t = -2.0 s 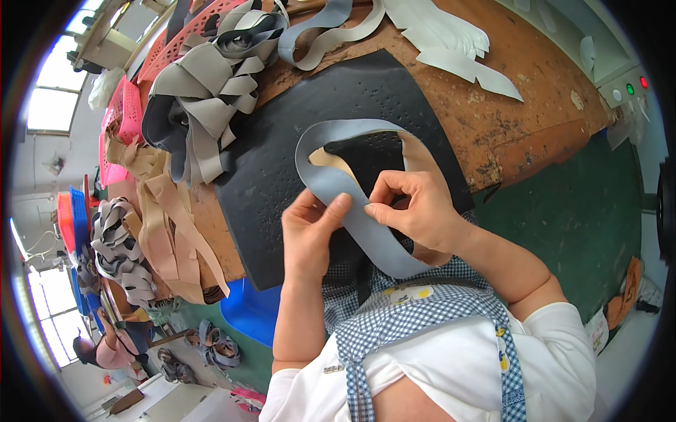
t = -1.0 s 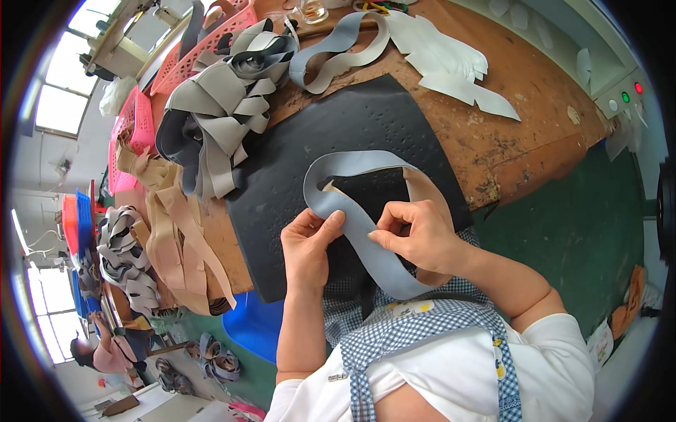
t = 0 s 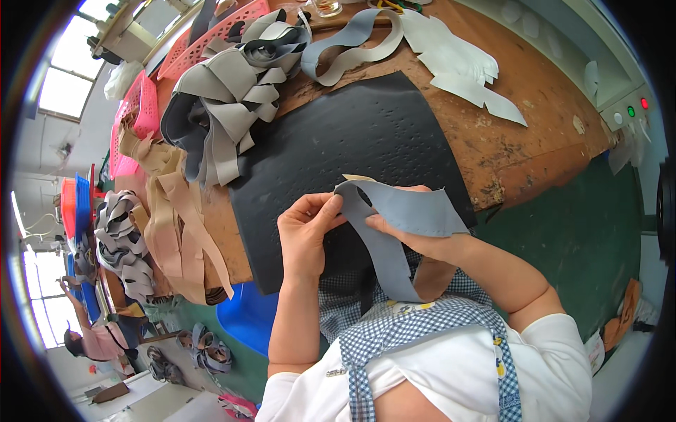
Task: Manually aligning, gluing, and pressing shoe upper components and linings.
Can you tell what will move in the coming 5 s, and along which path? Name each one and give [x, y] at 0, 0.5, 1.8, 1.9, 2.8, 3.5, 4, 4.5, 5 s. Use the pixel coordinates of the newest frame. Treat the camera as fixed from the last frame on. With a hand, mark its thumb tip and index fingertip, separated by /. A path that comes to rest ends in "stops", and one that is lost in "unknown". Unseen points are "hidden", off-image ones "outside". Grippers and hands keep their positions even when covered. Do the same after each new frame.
blue-gray shoe upper loop with tan lining: [396, 222] [372, 209] [344, 186] [344, 185] [362, 171] [382, 166] [406, 159] [404, 164] [399, 164]
left hand: [335, 198]/[336, 196] [292, 154]/[302, 155] [359, 268]/[358, 240] [366, 269]/[363, 243] [398, 251]/[397, 230] [389, 240]/[396, 202] [389, 226]/[391, 199] [388, 229]/[392, 190] [349, 177]/[379, 199]
right hand: [369, 223]/[376, 212] [412, 129]/[375, 148] [391, 242]/[384, 226] [386, 247]/[380, 233] [409, 204]/[408, 195] [438, 179]/[441, 169] [415, 194]/[419, 165] [416, 189]/[415, 179] [408, 218]/[410, 189]

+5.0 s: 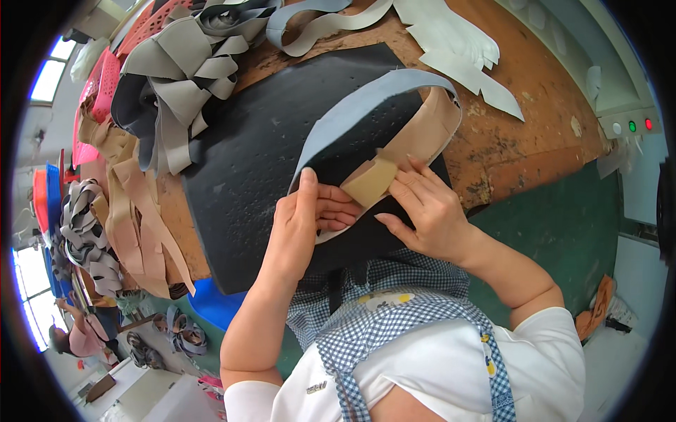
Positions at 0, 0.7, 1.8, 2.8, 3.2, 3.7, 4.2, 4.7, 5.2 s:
blue-gray shoe upper loop with tan lining: [375, 153] [379, 150] [372, 152] [351, 183] [347, 185] [330, 193] [330, 204] [333, 197] [334, 167]
left hand: [313, 168]/[349, 192] [358, 203]/[353, 210] [364, 193]/[354, 202] [331, 234]/[325, 229] [325, 227]/[323, 211] [328, 253]/[323, 260] [314, 255]/[315, 261] [314, 258]/[310, 264] [301, 280]/[302, 266]
right hand: [382, 216]/[387, 183] [379, 218]/[377, 166] [380, 224]/[382, 169] [370, 243]/[365, 190] [367, 247]/[353, 198] [356, 268]/[343, 216] [355, 279]/[326, 235] [359, 281]/[320, 245] [360, 276]/[319, 248]

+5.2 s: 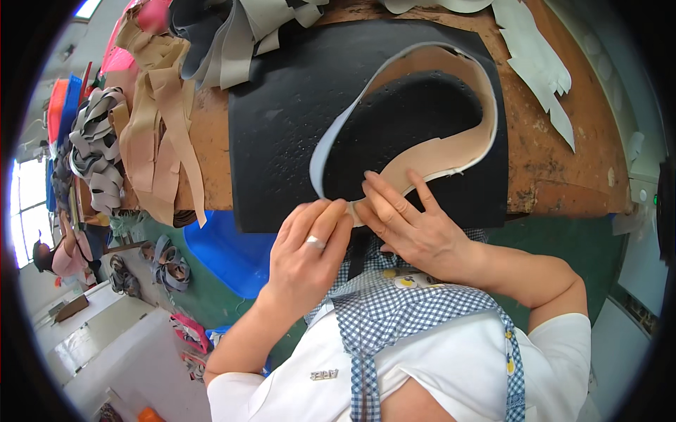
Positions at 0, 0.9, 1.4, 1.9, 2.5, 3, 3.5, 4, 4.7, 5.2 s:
blue-gray shoe upper loop with tan lining: [404, 129] [396, 123] [384, 124] [327, 137] [314, 152] [321, 168] [321, 174] [325, 176] [327, 172] [324, 170]
left hand: [337, 235]/[347, 220] [366, 191]/[366, 178] [365, 195]/[365, 192] [316, 210]/[311, 208] [331, 229]/[304, 188] [377, 248]/[328, 189] [375, 249]/[340, 190] [370, 251]/[347, 191] [361, 253]/[377, 200] [355, 246]/[387, 198]
right hand: [391, 247]/[363, 207] [400, 204]/[394, 193] [392, 194]/[390, 190] [370, 211]/[361, 203] [340, 207]/[348, 193] [360, 194]/[365, 194] [368, 197]/[373, 195] [385, 206]/[393, 207] [388, 205]/[400, 209] [418, 219]/[408, 199]

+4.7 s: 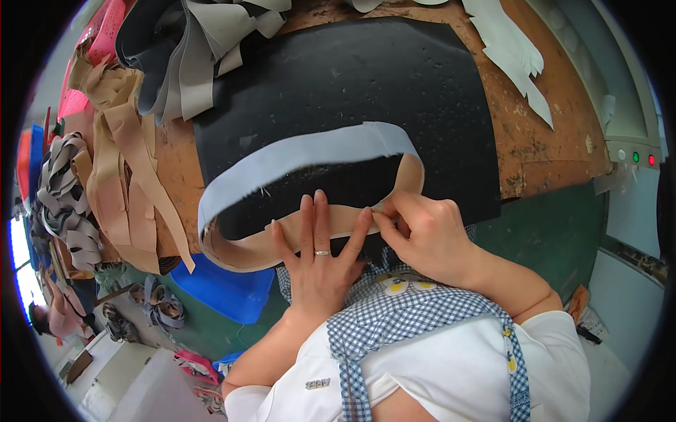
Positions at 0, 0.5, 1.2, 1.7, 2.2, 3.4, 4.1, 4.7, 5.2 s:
blue-gray shoe upper loop with tan lining: [312, 193] [308, 192] [319, 169] [325, 173] [328, 170] [327, 169] [325, 168] stops
left hand: [360, 267]/[370, 214] [352, 261]/[379, 210] [375, 229]/[381, 220] [368, 223]/[373, 213] [365, 218]/[367, 214] [357, 219]/[364, 207] [356, 228]/[370, 208] [358, 244]/[373, 216] [356, 251]/[378, 229]
right hand: [383, 217]/[396, 220] [415, 225]/[402, 208] [413, 218]/[402, 209] [409, 192]/[413, 184] [398, 219]/[396, 201] [401, 222]/[392, 204] [402, 224]/[391, 206] stops

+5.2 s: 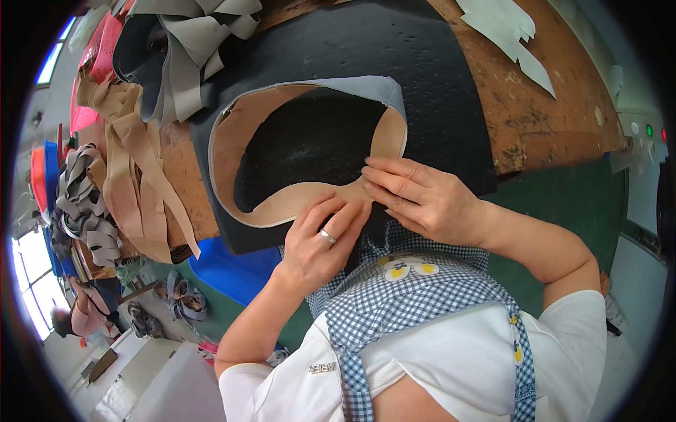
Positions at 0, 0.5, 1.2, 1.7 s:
blue-gray shoe upper loop with tan lining: [306, 148] [299, 139] [280, 157] [276, 145]
left hand: [347, 231]/[365, 208] [328, 211]/[339, 196] [316, 226]/[310, 200] [313, 173]/[333, 182]
right hand: [396, 203]/[376, 187] [386, 194]/[370, 180] [328, 206]/[349, 193] [313, 147]/[321, 150]

